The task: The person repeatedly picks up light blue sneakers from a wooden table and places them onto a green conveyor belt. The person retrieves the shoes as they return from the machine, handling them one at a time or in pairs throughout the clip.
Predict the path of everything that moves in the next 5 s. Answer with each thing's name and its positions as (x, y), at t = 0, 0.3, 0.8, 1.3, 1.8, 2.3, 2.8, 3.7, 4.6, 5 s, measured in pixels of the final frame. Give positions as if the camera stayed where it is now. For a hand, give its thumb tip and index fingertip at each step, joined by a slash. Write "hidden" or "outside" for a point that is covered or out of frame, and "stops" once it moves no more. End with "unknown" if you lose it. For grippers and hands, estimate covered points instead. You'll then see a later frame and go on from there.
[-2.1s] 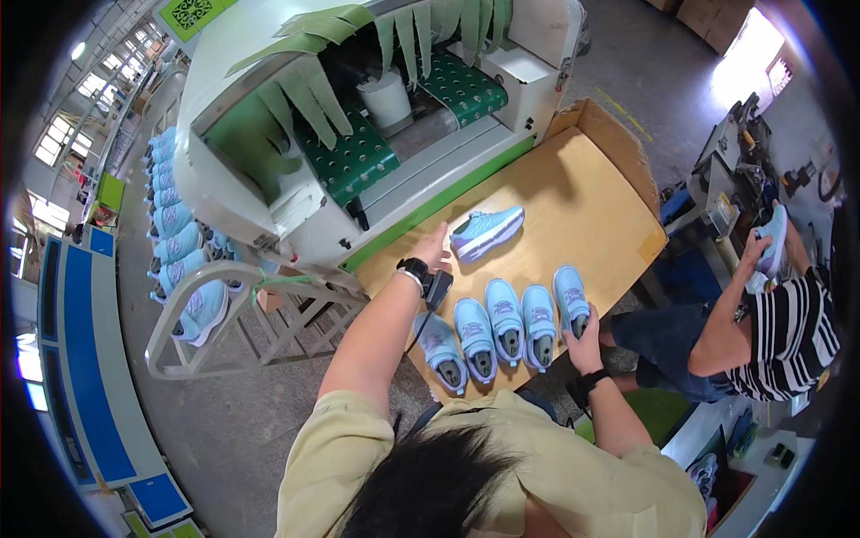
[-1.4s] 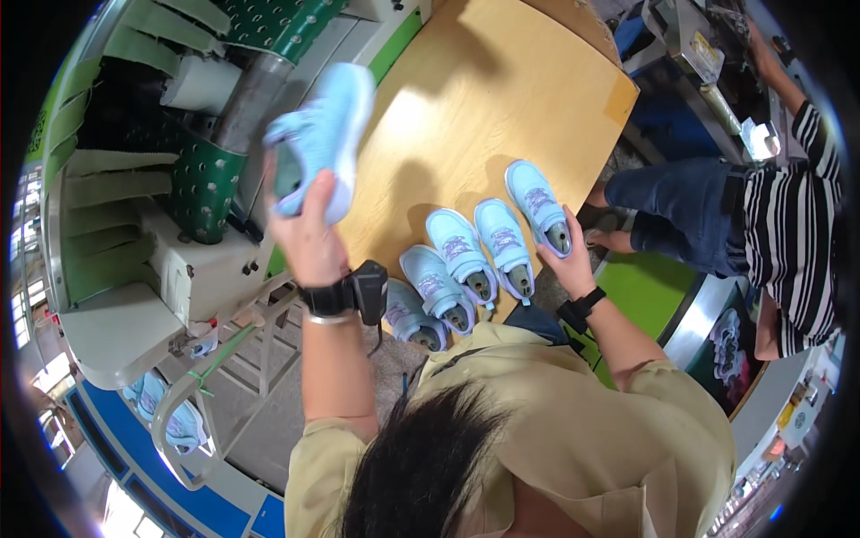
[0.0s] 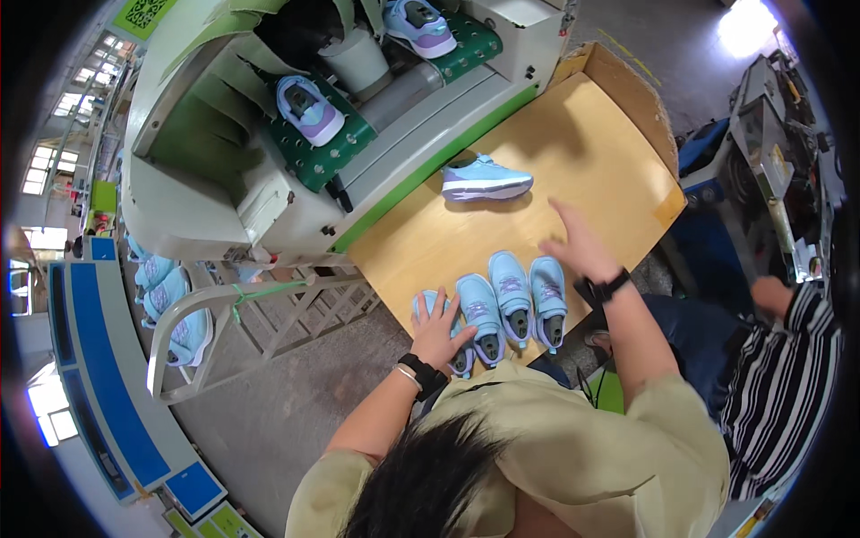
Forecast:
light blue sneaker: (486, 180) (471, 182) (527, 302) (337, 140) (300, 127) (284, 112) (284, 112) (284, 112) (284, 112) hidden
light blue sneaker: (547, 301) (547, 301) (547, 301) (550, 292) (478, 43) (410, 22) (410, 22) (410, 22) hidden hidden
light blue sneaker: hidden hidden hidden hidden hidden hidden (693, 221) (594, 115) (444, 231) (321, 130)
left hand: (475, 332)/(456, 296) (463, 314)/(439, 281) (527, 350)/(520, 269) (395, 172)/(323, 140) (358, 168)/(285, 154) (480, 342)/(470, 300) (476, 337)/(469, 295) (476, 350)/(468, 307) (469, 242)/(418, 192) (338, 117)/(286, 115)
right hand: (542, 250)/(551, 209) (502, 207)/(504, 183) (545, 286)/(559, 247) (546, 329)/(572, 287) (499, 82)/(520, 41) (525, 251)/(525, 216) (555, 342)/(563, 299) (585, 154)/(604, 121) (507, 331)/(519, 276) (515, 320)/(519, 277)

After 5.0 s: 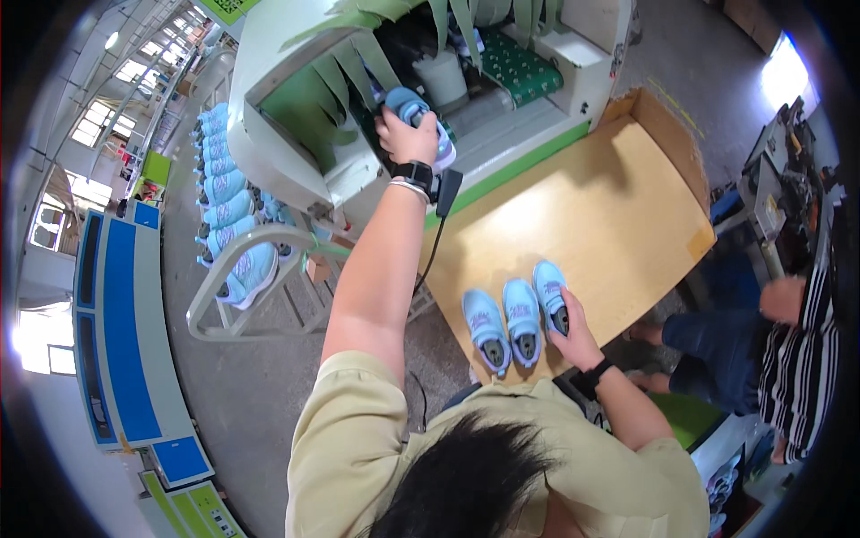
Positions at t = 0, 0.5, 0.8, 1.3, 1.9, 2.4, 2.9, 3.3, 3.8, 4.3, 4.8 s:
light blue sneaker: (417, 124) (403, 99) (403, 99) (403, 99) (403, 99) (403, 99) (403, 99) hidden hidden hidden hidden
light blue sneaker: (552, 296) (517, 51) (487, 51) (487, 51) (487, 51) (487, 51) (487, 51) hidden hidden hidden hidden
light blue sneaker: hidden (619, 154) (619, 154) (624, 240) (560, 314) stops
light blue sneaker: hidden hidden hidden hidden hidden hidden hidden hidden (605, 152) (620, 169) (645, 206)
left hand: (429, 118)/(383, 109) (488, 233)/(473, 197) (500, 347)/(493, 317) (498, 334)/(494, 309) (506, 317)/(499, 294) (510, 319)/(504, 289) (515, 321)/(507, 293) (515, 323)/(508, 296) (516, 329)/(511, 304) (507, 344)/(504, 316) (506, 345)/(501, 317)
right hand: (554, 330)/(564, 288) (523, 82)/(532, 47) (540, 142)/(563, 115) (614, 248)/(634, 232) (557, 373)/(584, 331) (548, 368)/(581, 324) (551, 368)/(581, 326) (551, 369)/(581, 327) (579, 356)/(587, 332) (583, 197)/(592, 163) (627, 229)/(649, 224)

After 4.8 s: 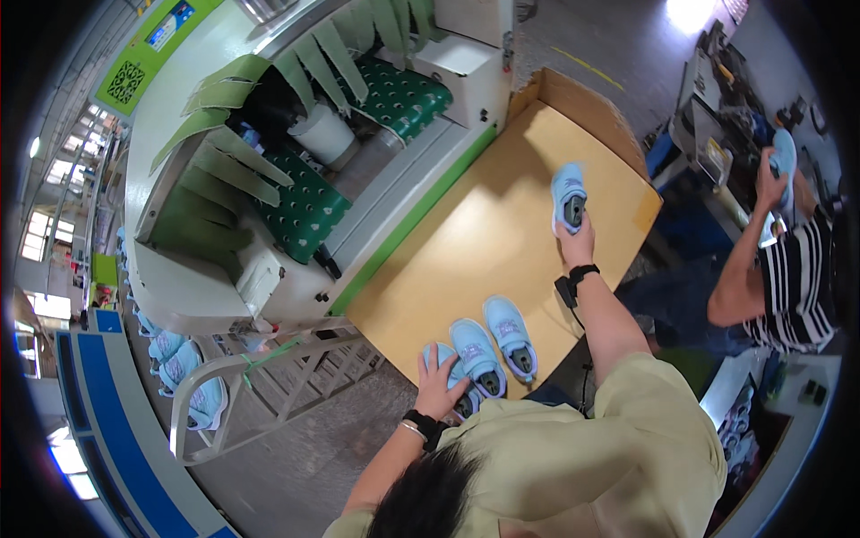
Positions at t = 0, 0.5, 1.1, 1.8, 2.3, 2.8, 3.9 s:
light blue sneaker: (511, 338) (511, 338) (513, 307) (355, 94) stops
light blue sneaker: (570, 196) (487, 308) (292, 213) (267, 194) stops
light blue sneaker: hidden hidden hidden (501, 153) (507, 233) (505, 350) (284, 219)
light blue sneaker: (477, 356) (477, 356) (477, 356) (477, 356) (477, 356) (477, 356) (395, 105)
left hand: (469, 381)/(455, 355) (443, 315)/(463, 300) (277, 229)/(321, 208) (364, 378)/(382, 370) (374, 382)/(392, 375) (421, 362)/(441, 354) (294, 247)/(333, 225)
right hand: (558, 222)/(581, 208) (504, 331)/(509, 286) (517, 327)/(535, 281) (465, 184)/(472, 153) (508, 250)/(522, 215) (508, 349)/(529, 303) (420, 139)/(422, 90)

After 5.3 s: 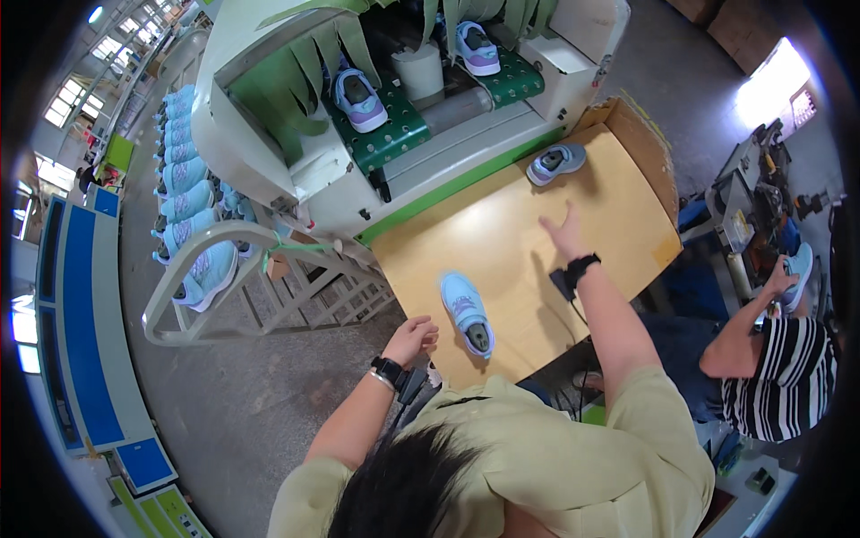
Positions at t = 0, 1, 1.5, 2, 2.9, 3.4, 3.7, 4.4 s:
light blue sneaker: (466, 313) (466, 313) (465, 308) (515, 162) (471, 49) stops
light blue sneaker: (555, 164) (483, 272) (402, 216) (371, 127) (357, 101) stops
light blue sneaker: hidden hidden hidden (572, 145) (517, 251) (481, 289) stops
left hand: (430, 324)/(429, 318) (431, 285)/(440, 281) (370, 217)/(425, 206) (348, 157)/(385, 150) (455, 340)/(433, 286) unknown
right hand: (539, 219)/(568, 199) (501, 294)/(510, 245) (472, 340)/(477, 294) (524, 198)/(551, 150) (524, 284)/(510, 272) (485, 333)/(507, 291) (494, 387)/(523, 341) unknown

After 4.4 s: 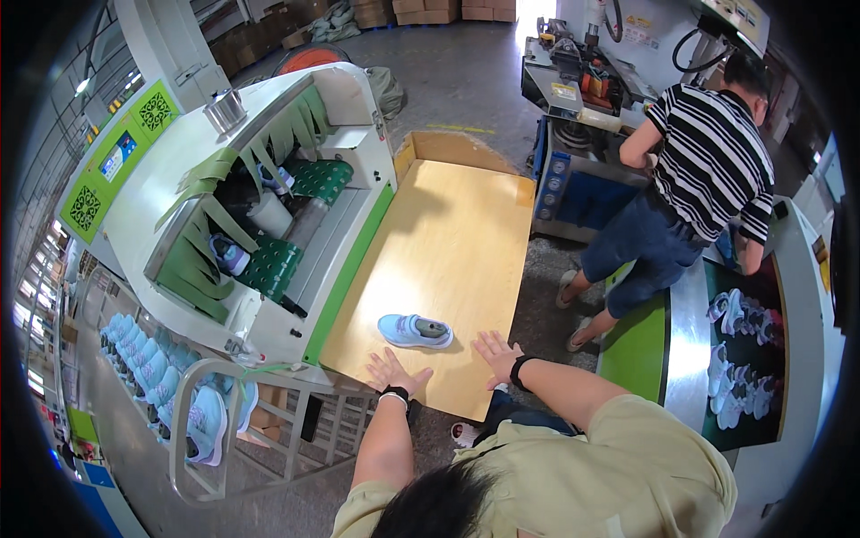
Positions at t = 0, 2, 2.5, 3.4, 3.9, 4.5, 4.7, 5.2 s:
light blue sneaker: (415, 331) (417, 335) (294, 264) (246, 256) (246, 256) (246, 256) (246, 256) hidden
light blue sneaker: hidden (431, 280) (337, 184) (288, 173) stops
light blue sneaker: hidden hidden hidden (408, 190) (408, 190) (412, 257) (450, 294) (443, 319)
left hand: (432, 373)/(384, 348) (455, 327)/(403, 332) (309, 262)/(271, 254) (433, 374)/(392, 356) (440, 384)/(394, 358) unknown

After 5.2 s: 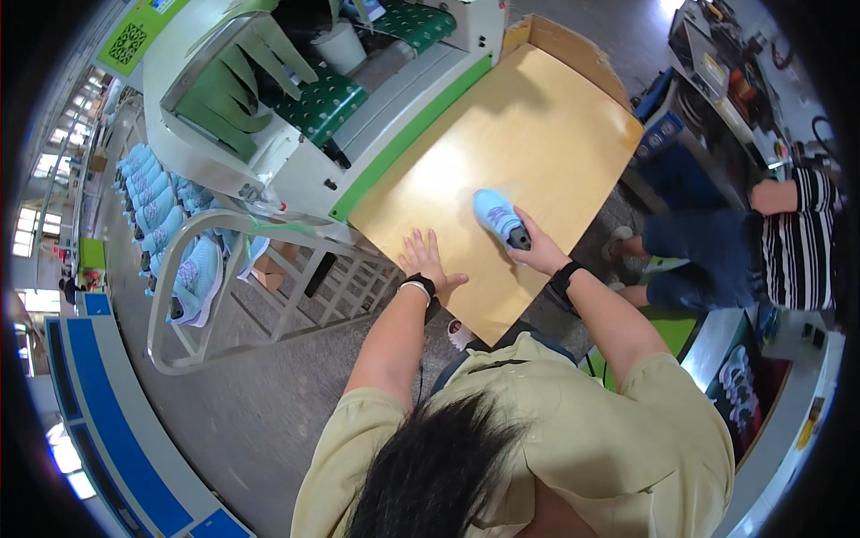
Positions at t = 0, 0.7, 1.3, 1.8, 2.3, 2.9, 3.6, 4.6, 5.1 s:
light blue sneaker: (501, 222) (499, 232) (479, 220) (470, 220) stops
light blue sneaker: hidden hidden (544, 93) (525, 111) (498, 198) (502, 208) stops
light blue sneaker: hidden hidden hidden hidden hidden hidden (689, 87) (689, 87) (551, 99)
right hand: (512, 252)/(522, 207) (523, 290)/(538, 247) (493, 255)/(500, 217) (509, 104)/(536, 94) (512, 234)/(496, 193) (524, 313)/(529, 256) (524, 312)/(529, 257) (568, 81)/(593, 65) (565, 106)/(572, 99)

